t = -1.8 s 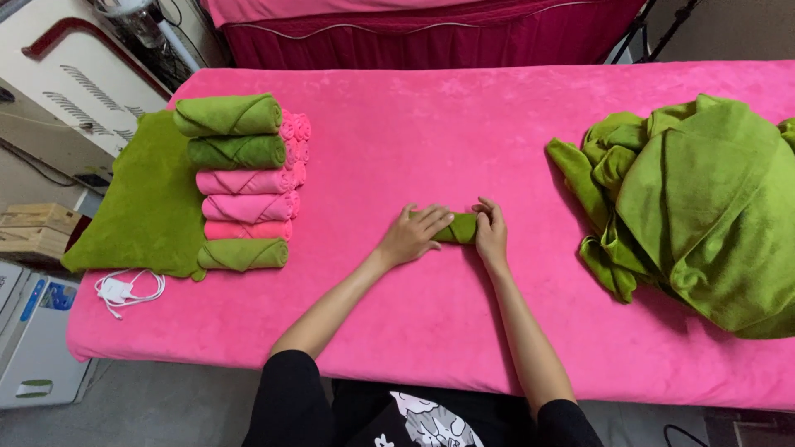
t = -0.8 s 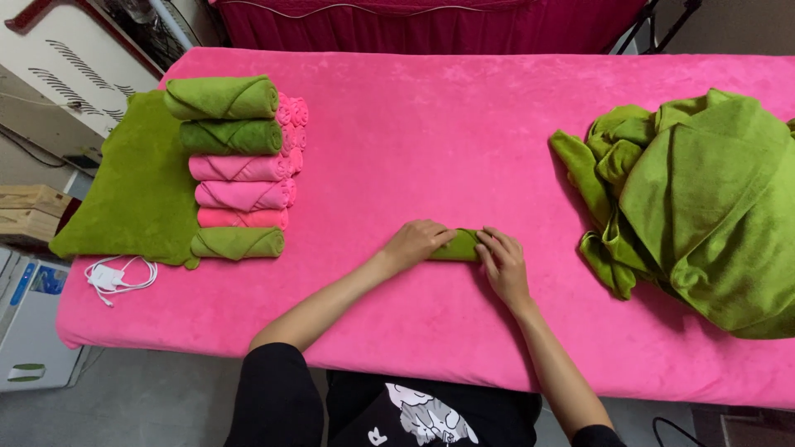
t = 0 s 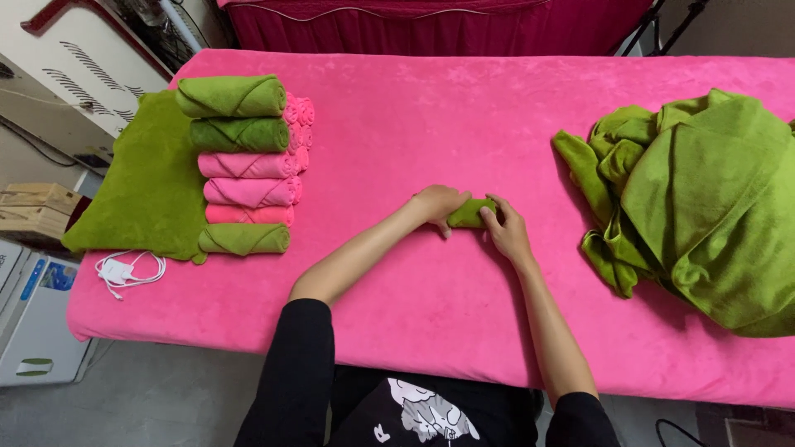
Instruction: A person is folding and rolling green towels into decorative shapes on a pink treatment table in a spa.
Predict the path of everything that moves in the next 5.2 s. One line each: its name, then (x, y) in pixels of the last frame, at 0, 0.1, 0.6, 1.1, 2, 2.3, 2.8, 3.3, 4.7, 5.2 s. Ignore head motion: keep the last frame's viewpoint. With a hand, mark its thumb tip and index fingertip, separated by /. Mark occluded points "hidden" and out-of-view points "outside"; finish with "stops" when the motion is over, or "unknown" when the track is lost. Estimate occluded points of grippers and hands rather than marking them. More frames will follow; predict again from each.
rolled green towel: (460, 212) (458, 214) (460, 211) (459, 214) (459, 214) (450, 216) (265, 222) (238, 224) (231, 225) (231, 225)
left hand: (446, 240)/(469, 196) (444, 243)/(469, 197) (454, 240)/(480, 186) (452, 245)/(469, 202) (455, 228)/(466, 203) (444, 227)/(457, 204) (276, 240)/(280, 206) (240, 241)/(247, 203) (259, 253)/(226, 213) (269, 261)/(229, 234)
right hand: (479, 208)/(483, 193) (482, 202)/(488, 196) (492, 193)/(489, 204) (486, 199)/(487, 202) (509, 192)/(507, 188) (510, 199)/(513, 188) (492, 210)/(500, 196) stops

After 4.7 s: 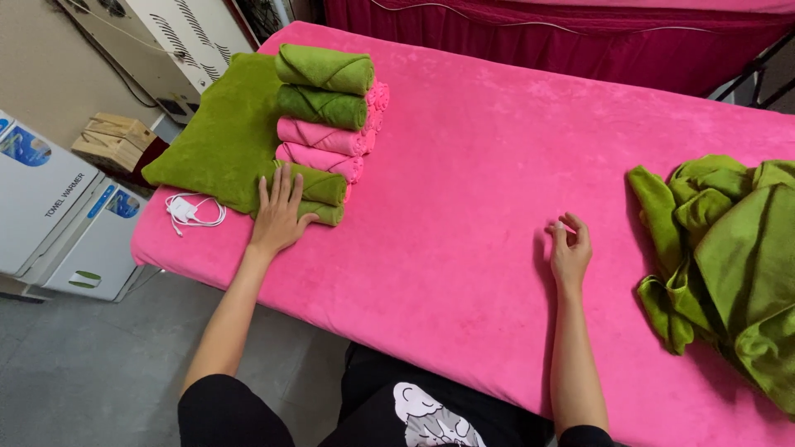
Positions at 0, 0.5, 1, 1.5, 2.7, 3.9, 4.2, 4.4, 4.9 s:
green towel: hidden hidden hidden hidden outside outside (777, 165) (598, 228) (483, 245)
left hand: (322, 216)/(303, 171) (330, 225)/(301, 192) (330, 234)/(319, 175) (331, 221)/(317, 186) (463, 302)/(462, 263) (502, 292)/(508, 271) (550, 231)/(577, 216) (549, 212)/(535, 176) (504, 207)/(505, 175)
right hand: (559, 223)/(568, 212) (560, 223)/(568, 212) (560, 224)/(569, 214) (561, 224)/(570, 212) (771, 272)/outside outside outside (662, 193)/(666, 192) (525, 283)/(524, 291)

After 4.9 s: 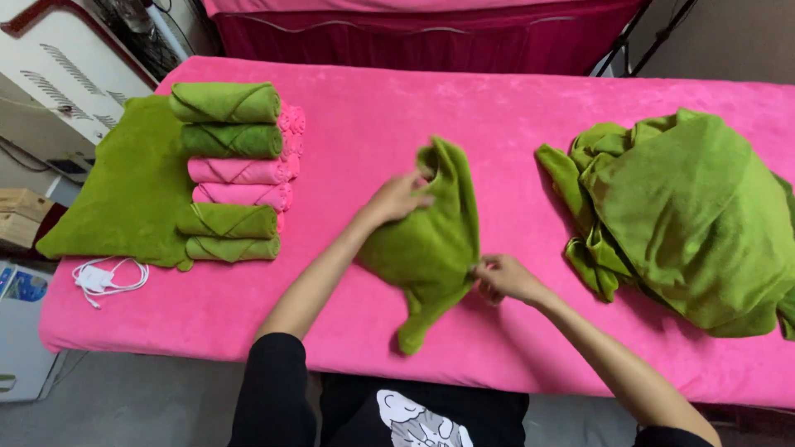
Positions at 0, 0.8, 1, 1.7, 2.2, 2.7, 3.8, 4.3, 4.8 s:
green towel: (425, 246) (419, 255) (418, 255) (432, 233) (448, 254) (426, 266) (515, 121) (467, 21) (427, 172)
left hand: (437, 206)/(432, 175) (352, 266)/(351, 257) (347, 266)/(354, 261) (365, 199)/(357, 197) (497, 192)/(500, 135) (419, 178)/(422, 175) outside outside (297, 235)/(310, 243)
right hand: (472, 273)/(473, 281) (439, 189)/(429, 180) (445, 191)/(439, 186) (588, 177)/(597, 169) (496, 142)/(499, 135) (433, 252)/(437, 247) (787, 118)/(776, 141) unknown

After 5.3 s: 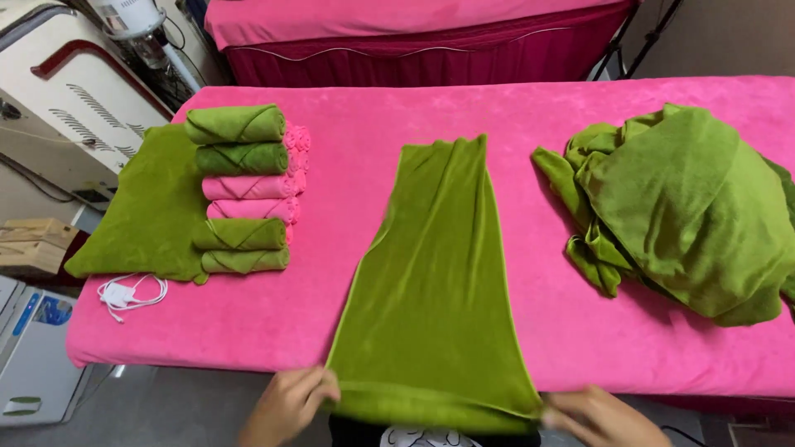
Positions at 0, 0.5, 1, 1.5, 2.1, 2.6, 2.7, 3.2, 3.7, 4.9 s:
green towel: (437, 279) (446, 285) (443, 238) (443, 222) (444, 200) (455, 153) (461, 149) (454, 203) (458, 256) (445, 245)
left hand: (331, 385)/(335, 391) (320, 381)/(344, 383) (391, 194)/(392, 190) (419, 169)/(417, 166) (386, 151)/(386, 146) (360, 114)/(360, 107) (356, 121)/(355, 115) (335, 144)/(332, 136) (325, 201)/(326, 199) (362, 169)/(363, 163)
right hand: (543, 417)/(552, 423) (595, 410)/(584, 401) (500, 199)/(500, 194) (471, 159)/(471, 155) (507, 148)/(510, 143) (584, 101)/(589, 99) (599, 99)/(606, 97) (637, 156)/(649, 158) (658, 193)/(658, 202) (558, 169)/(557, 163)

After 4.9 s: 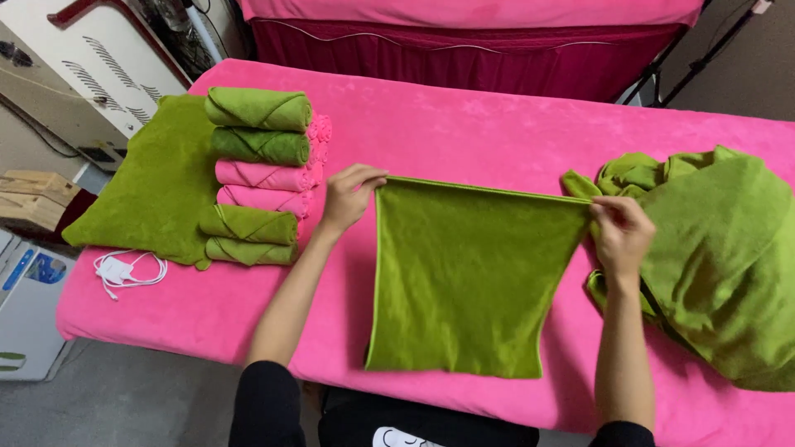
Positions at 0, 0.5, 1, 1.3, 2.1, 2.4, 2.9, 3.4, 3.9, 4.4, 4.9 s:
green towel: (466, 276) (453, 249) (456, 239) stops
left hand: (384, 179)/(386, 173) (395, 170)/(397, 168) (453, 203)/(443, 185) (430, 199)/(419, 182) (437, 199)/(430, 182) (434, 195)/(426, 176) (445, 209)/(439, 190) (436, 263)/(435, 241) (448, 218)/(447, 198) (436, 187)/(428, 170) (456, 217)/(450, 200)
right hand: (593, 206)/(593, 199) (526, 186)/(527, 184) (457, 198)/(457, 190) (472, 204)/(481, 191) (478, 198)/(485, 184) (489, 193)/(503, 183) (451, 205)/(451, 190) (439, 257)/(447, 238) (450, 217)/(451, 198) (481, 193)/(488, 179) (461, 219)/(467, 199)

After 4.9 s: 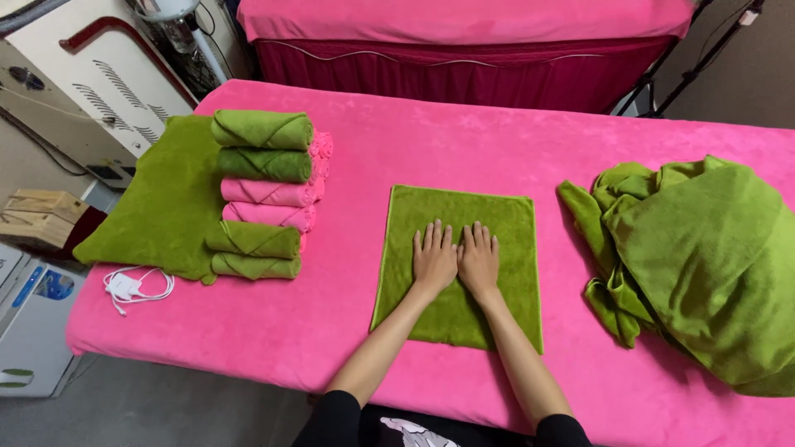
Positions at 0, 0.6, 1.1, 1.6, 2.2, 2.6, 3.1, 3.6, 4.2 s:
left hand: (456, 245)/(450, 226) (454, 280)/(440, 253) (416, 325)/(413, 294) (440, 364)/(445, 339) (425, 302)/(421, 278) (428, 306)/(425, 279) (538, 380)/(538, 353) (557, 392)/(567, 358) (472, 283)/(464, 254)
right hand: (462, 244)/(467, 224) (462, 267)/(468, 249) (474, 314)/(483, 291) (522, 367)/(523, 349) (433, 321)/(436, 293) (497, 354)/(501, 324) (530, 354)/(529, 332) (416, 376)/(396, 318) (486, 260)/(505, 235)

